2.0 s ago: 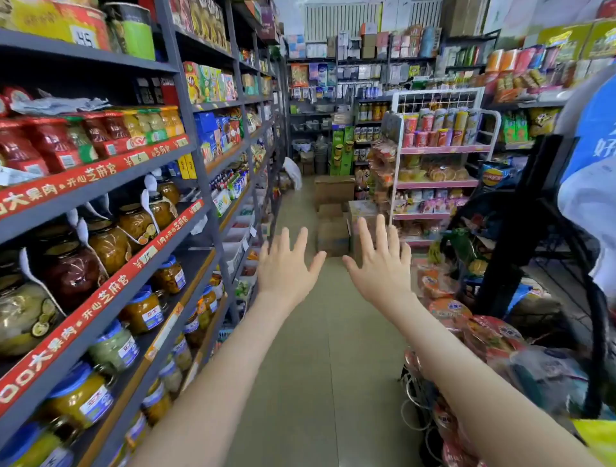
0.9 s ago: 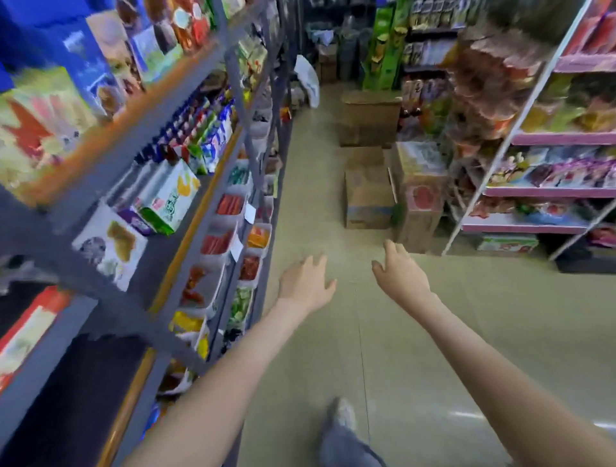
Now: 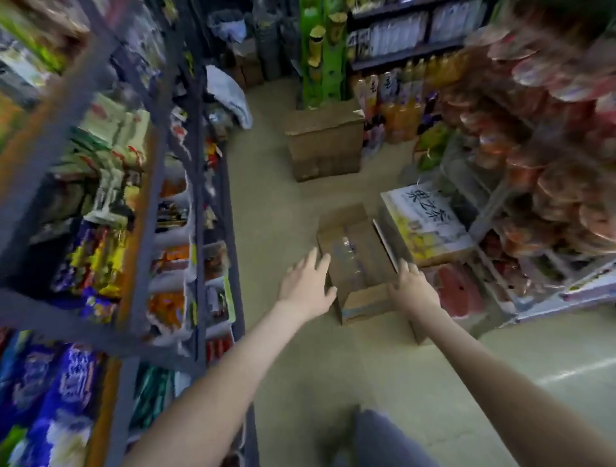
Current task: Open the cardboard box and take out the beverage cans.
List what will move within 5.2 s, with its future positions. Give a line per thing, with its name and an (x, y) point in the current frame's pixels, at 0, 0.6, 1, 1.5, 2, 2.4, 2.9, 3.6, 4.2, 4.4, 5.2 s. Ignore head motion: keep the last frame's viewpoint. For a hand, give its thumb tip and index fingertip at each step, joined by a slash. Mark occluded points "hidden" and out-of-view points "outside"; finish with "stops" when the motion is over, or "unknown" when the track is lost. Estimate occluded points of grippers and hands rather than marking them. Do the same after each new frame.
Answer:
brown cardboard box with blue print: (358, 265) (358, 265) (358, 265) (356, 266) (353, 274) (352, 277) (353, 277) (346, 273) (343, 266) (333, 261) (312, 251)
left hand: (338, 282)/(328, 248) (340, 175)/(344, 161) (339, 185)/(351, 174) (347, 223)/(351, 203) (349, 239)/(355, 237) (350, 246)/(354, 240) (371, 230)/(365, 228) (346, 229)/(350, 220) (318, 229)/(331, 213) (307, 231)/(316, 212) (294, 204)/(290, 213)
right hand: (390, 279)/(401, 262) (374, 201)/(389, 196) (367, 229)/(386, 232) (366, 269)/(388, 275) (368, 271)/(383, 275) (373, 264)/(391, 271) (390, 259)/(384, 272) (371, 242)/(374, 254) (360, 260)/(372, 260) (354, 249)/(366, 245) (329, 206)/(331, 215)

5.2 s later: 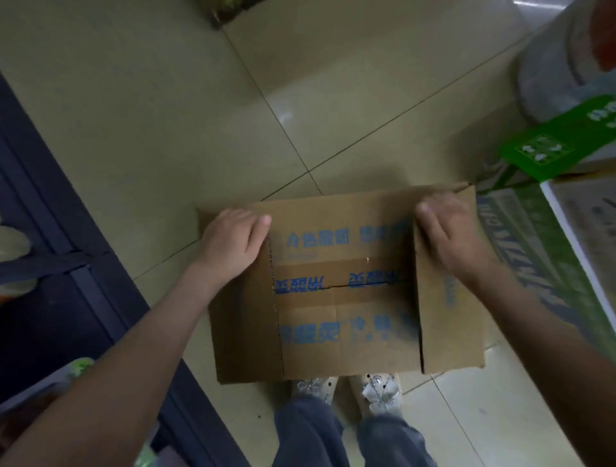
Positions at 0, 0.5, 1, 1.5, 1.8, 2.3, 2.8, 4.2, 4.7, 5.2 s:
brown cardboard box with blue print: (345, 287) (333, 295) (335, 293) (340, 297) (333, 296) (331, 290) (316, 278) (329, 284) hidden hidden
left hand: (264, 209)/(256, 231) (231, 212)/(233, 246) (264, 343)/(289, 307) (204, 338)/(160, 285) (261, 295)/(256, 252) (257, 205)/(246, 243) (236, 204)/(232, 230) (175, 307)/(161, 324) unknown
right hand: (416, 199)/(419, 220) (409, 191)/(416, 223) (453, 295)/(449, 232) (525, 271)/(563, 219) (456, 254)/(454, 208) (403, 183)/(414, 215) (376, 171)/(389, 196) (492, 250)/(510, 237) unknown

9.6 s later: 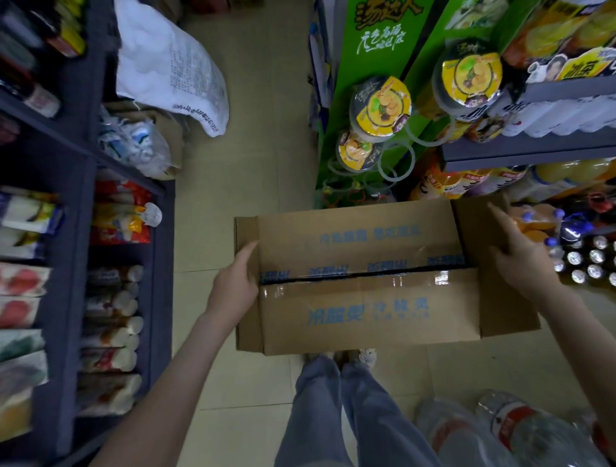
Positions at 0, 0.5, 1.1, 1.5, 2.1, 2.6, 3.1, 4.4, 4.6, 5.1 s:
brown cardboard box with blue print: (368, 276) (373, 290) (372, 349) (385, 352) (375, 308) (374, 292) (367, 271) (366, 302) stops
green Sprite can: hidden hidden (375, 261) (375, 261) (375, 261) (375, 261) (375, 261) (356, 287) (348, 306) (329, 312)
left hand: (245, 275)/(253, 235) (257, 310)/(254, 274) (313, 359)/(301, 323) (302, 391)/(290, 358) (338, 321)/(330, 292) (320, 301)/(316, 255) (324, 218)/(315, 180) (371, 286)/(351, 275) (360, 296)/(346, 284) (332, 306)/(326, 297)
right hand: (495, 248)/(495, 202) (399, 300)/(403, 264) (430, 387)/(432, 356) (424, 375)/(420, 341) (395, 305)/(396, 274) (412, 268)/(413, 228) (390, 203)/(389, 160) (352, 305)/(367, 273) (360, 303)/(370, 282) (362, 311)/(386, 295)

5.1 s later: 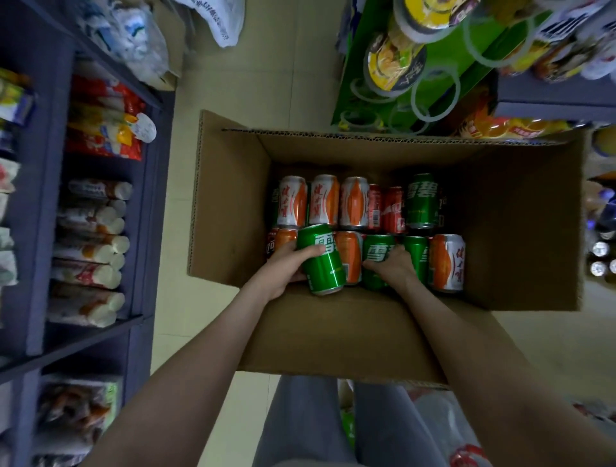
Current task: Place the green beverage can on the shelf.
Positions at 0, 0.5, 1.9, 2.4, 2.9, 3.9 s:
green Sprite can: (321, 259) (409, 215) hidden hidden hidden hidden
green Sprite can: (377, 260) (533, 235) hidden hidden hidden hidden
left hand: (326, 249)/(321, 239) (486, 232)/(453, 201) unknown
right hand: (360, 263)/(389, 251) (542, 247)/(577, 195) unknown

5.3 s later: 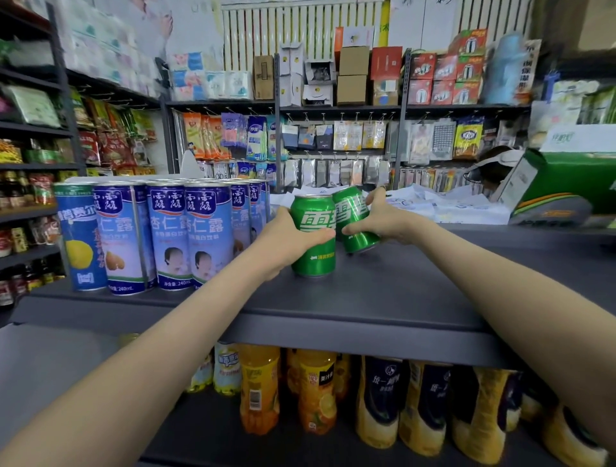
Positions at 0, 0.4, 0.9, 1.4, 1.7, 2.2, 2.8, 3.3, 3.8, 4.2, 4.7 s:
green Sprite can: (313, 236) (314, 235) (314, 235) (312, 235) (318, 234) (350, 221) (350, 233) (350, 231) (310, 323) hidden hidden
green Sprite can: (354, 221) (352, 224) (340, 220) (330, 223) (302, 248) (302, 248) hidden hidden hidden hidden hidden
left hand: (342, 232)/(303, 217) (334, 233)/(303, 216) (336, 231)/(305, 215) (343, 229)/(318, 215) (340, 222)/(323, 219) (352, 219)/(293, 193) (354, 244)/(344, 234) (343, 244)/(325, 229) outside unknown
right hand: (344, 232)/(363, 204) (344, 226)/(355, 207) (345, 206)/(366, 184) (342, 223)/(348, 183) (345, 188)/(357, 182) (355, 226)/(368, 217) (339, 226)/(352, 212) (349, 229)/(370, 196) outside outside outside

